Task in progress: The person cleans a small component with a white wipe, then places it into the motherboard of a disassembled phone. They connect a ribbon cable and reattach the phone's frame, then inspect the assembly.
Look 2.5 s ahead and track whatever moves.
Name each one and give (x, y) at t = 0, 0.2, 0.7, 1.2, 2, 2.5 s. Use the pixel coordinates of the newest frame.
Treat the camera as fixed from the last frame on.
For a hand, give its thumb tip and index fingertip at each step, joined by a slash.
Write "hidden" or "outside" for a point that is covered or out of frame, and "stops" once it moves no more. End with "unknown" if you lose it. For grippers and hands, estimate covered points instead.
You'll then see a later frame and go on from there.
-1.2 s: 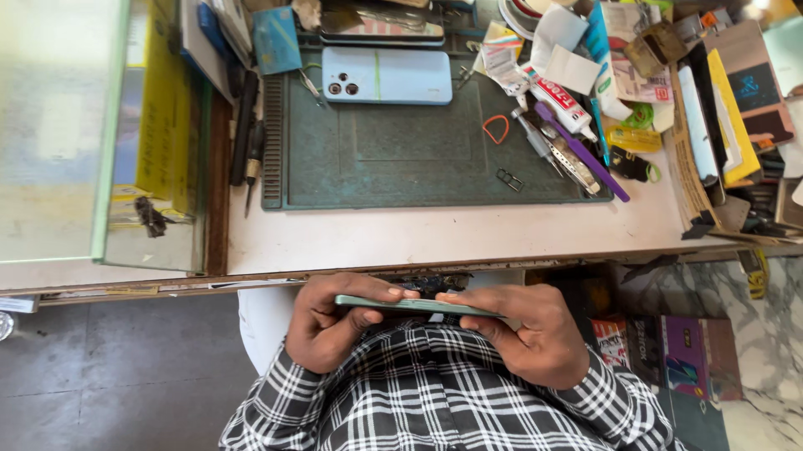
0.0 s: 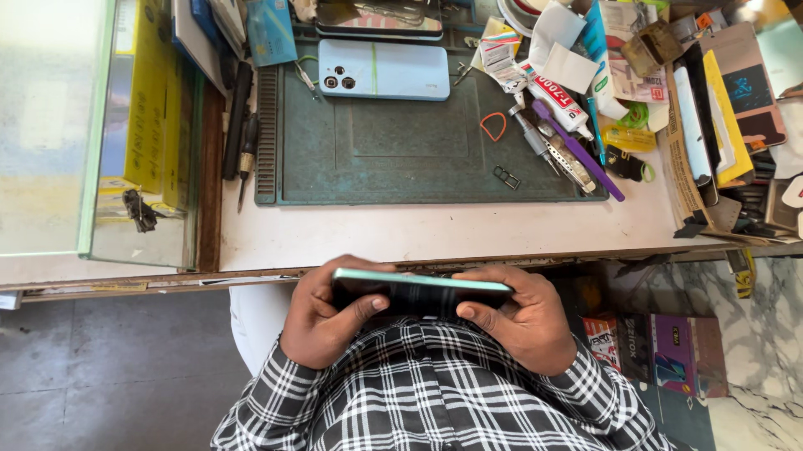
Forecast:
green disassembled phone: (422, 288) (423, 296) (424, 308) (421, 316) (419, 303) (425, 280)
left hand: (386, 298)/(392, 274) (385, 307)/(393, 283) (400, 315)/(415, 296) (409, 326)/(419, 306) (397, 312)/(404, 289) (389, 340)/(401, 245)
right hand: (467, 309)/(461, 283) (464, 309)/(456, 284) (433, 319)/(439, 298) (423, 328)/(434, 307) (457, 320)/(445, 292) (467, 301)/(446, 287)

